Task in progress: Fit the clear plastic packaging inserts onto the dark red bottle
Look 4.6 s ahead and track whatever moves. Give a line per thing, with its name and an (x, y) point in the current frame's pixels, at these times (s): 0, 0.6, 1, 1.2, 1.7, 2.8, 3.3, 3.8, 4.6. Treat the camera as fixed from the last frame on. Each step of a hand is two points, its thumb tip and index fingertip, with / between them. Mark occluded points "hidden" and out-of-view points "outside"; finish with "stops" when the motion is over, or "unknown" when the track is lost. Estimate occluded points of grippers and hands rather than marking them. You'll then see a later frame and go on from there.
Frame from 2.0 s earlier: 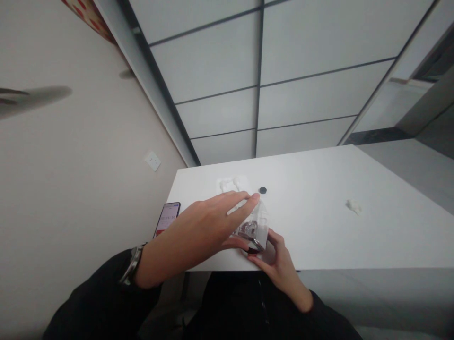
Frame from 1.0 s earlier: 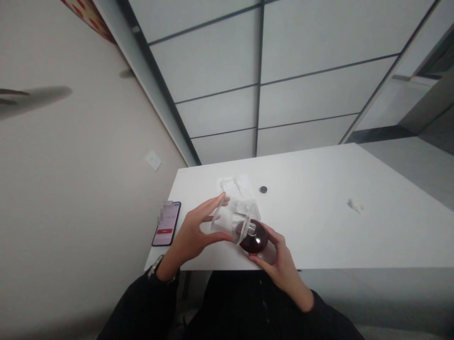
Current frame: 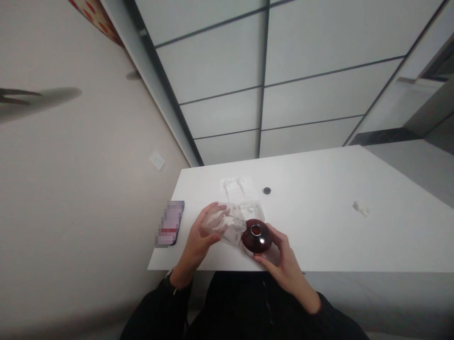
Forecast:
clear square plastic bottle: (224, 223) (225, 221) (228, 220) (231, 219) (236, 220) (247, 222) (253, 225) (257, 227) (259, 228)
left hand: (220, 236)/(218, 204) (227, 240)/(218, 197) (231, 241)/(223, 196) (232, 241)/(225, 196) (237, 242)/(234, 195) (244, 244)/(253, 198) (248, 245)/(260, 200) (249, 248)/(268, 202) (253, 244)/(271, 203)

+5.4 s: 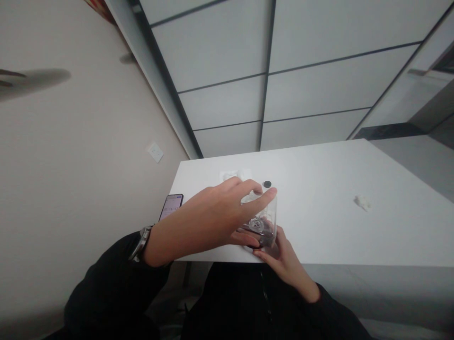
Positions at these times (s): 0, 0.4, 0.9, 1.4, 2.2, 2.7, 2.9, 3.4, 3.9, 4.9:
clear square plastic bottle: (260, 222) (266, 225) (253, 217) (228, 215) (217, 213) stops
dark red round bottle: (260, 235) (261, 236) (257, 237) (255, 232) (251, 229) stops
crumpled white tissue: (362, 202) (362, 202) (362, 202) (362, 202) (362, 202) (363, 199) (344, 201) (297, 211) (272, 218) (277, 218)
left hand: (251, 238)/(272, 197) (251, 242)/(274, 197) (250, 241)/(263, 190) (232, 235)/(226, 185) (206, 221)/(209, 196) (206, 217)/(214, 205) (206, 216)/(214, 205) (207, 213)/(217, 206) stops
right hand: (254, 249)/(260, 220) (254, 249)/(259, 221) (254, 249)/(259, 219) (254, 249)/(259, 218) (277, 242)/(287, 212) (354, 195)/(350, 196) (340, 199)/(337, 197) (301, 219)/(293, 217) (276, 233)/(267, 228) (282, 226)/(270, 223)

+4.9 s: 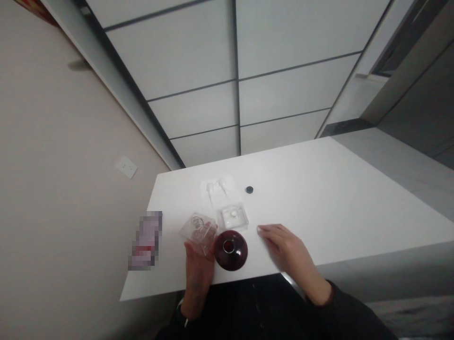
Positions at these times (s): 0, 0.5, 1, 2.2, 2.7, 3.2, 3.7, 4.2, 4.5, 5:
clear square plastic bottle: (199, 232) (199, 232) (198, 233) (196, 240) (208, 241) (216, 246) (230, 246) (236, 247) (244, 250) (233, 243)
dark red round bottle: (231, 250) (231, 250) (231, 250) (238, 251) (241, 250) (243, 252) (245, 256) stops
crumpled white tissue: (260, 230) (258, 253) (250, 235) (334, 204) stops
left hand: (185, 237)/(200, 224) (186, 237)/(200, 223) (184, 238)/(200, 224) (197, 262)/(181, 218) (206, 266)/(193, 213) (213, 272)/(205, 216) (221, 268)/(228, 214) (228, 271)/(242, 212) (230, 271)/(249, 216) (228, 266)/(238, 209)
right hand: (268, 235)/(256, 233) (273, 261)/(257, 255) (258, 244)/(245, 238) (235, 263)/(244, 233) stops

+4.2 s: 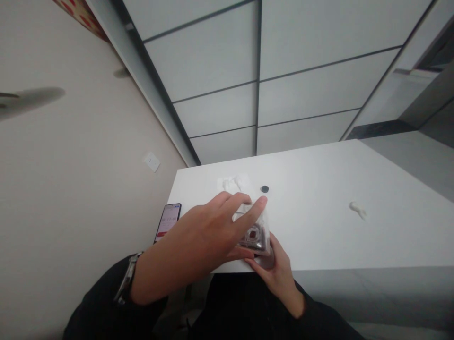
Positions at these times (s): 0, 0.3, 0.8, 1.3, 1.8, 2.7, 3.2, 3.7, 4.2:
clear square plastic bottle: (254, 233) (261, 237) (251, 230) (213, 229) (222, 216) (219, 211) stops
clear square plastic bottle: (250, 211) (250, 211) (250, 211) (250, 211) (250, 211) (252, 214) (242, 246) (227, 252) (211, 251)
dark red round bottle: (260, 246) (261, 247) (261, 247) (253, 242) (271, 251) (324, 250) (309, 234) (264, 229) (252, 240)
left hand: (245, 254)/(261, 202) (246, 254)/(267, 206) (245, 250)/(258, 199) (216, 239)/(206, 212) (223, 228)/(215, 206) (255, 228)/(257, 201) (238, 260)/(243, 226) (229, 272)/(220, 235) (217, 269)/(203, 227)
right hand: (246, 254)/(259, 228) (247, 254)/(259, 228) (247, 254)/(258, 226) (248, 255)/(258, 228) (261, 259)/(276, 237) (307, 258)/(339, 237) (295, 245)/(324, 222) (255, 240)/(273, 216) (250, 256)/(256, 223)

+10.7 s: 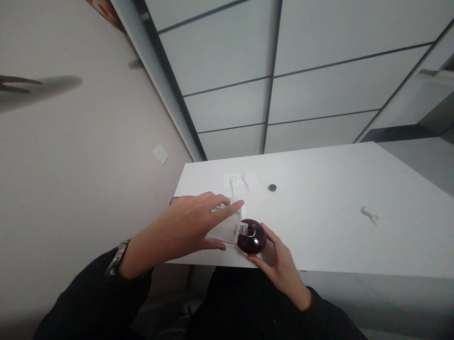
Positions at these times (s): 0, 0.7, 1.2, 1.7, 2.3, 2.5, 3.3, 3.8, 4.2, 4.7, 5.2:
left hand: (221, 244)/(240, 203) (220, 247)/(240, 203) (221, 245)/(242, 204) (223, 244)/(239, 205) (223, 245)/(236, 208) (223, 246)/(236, 208) (225, 246)/(237, 209) (228, 245)/(237, 214) stops

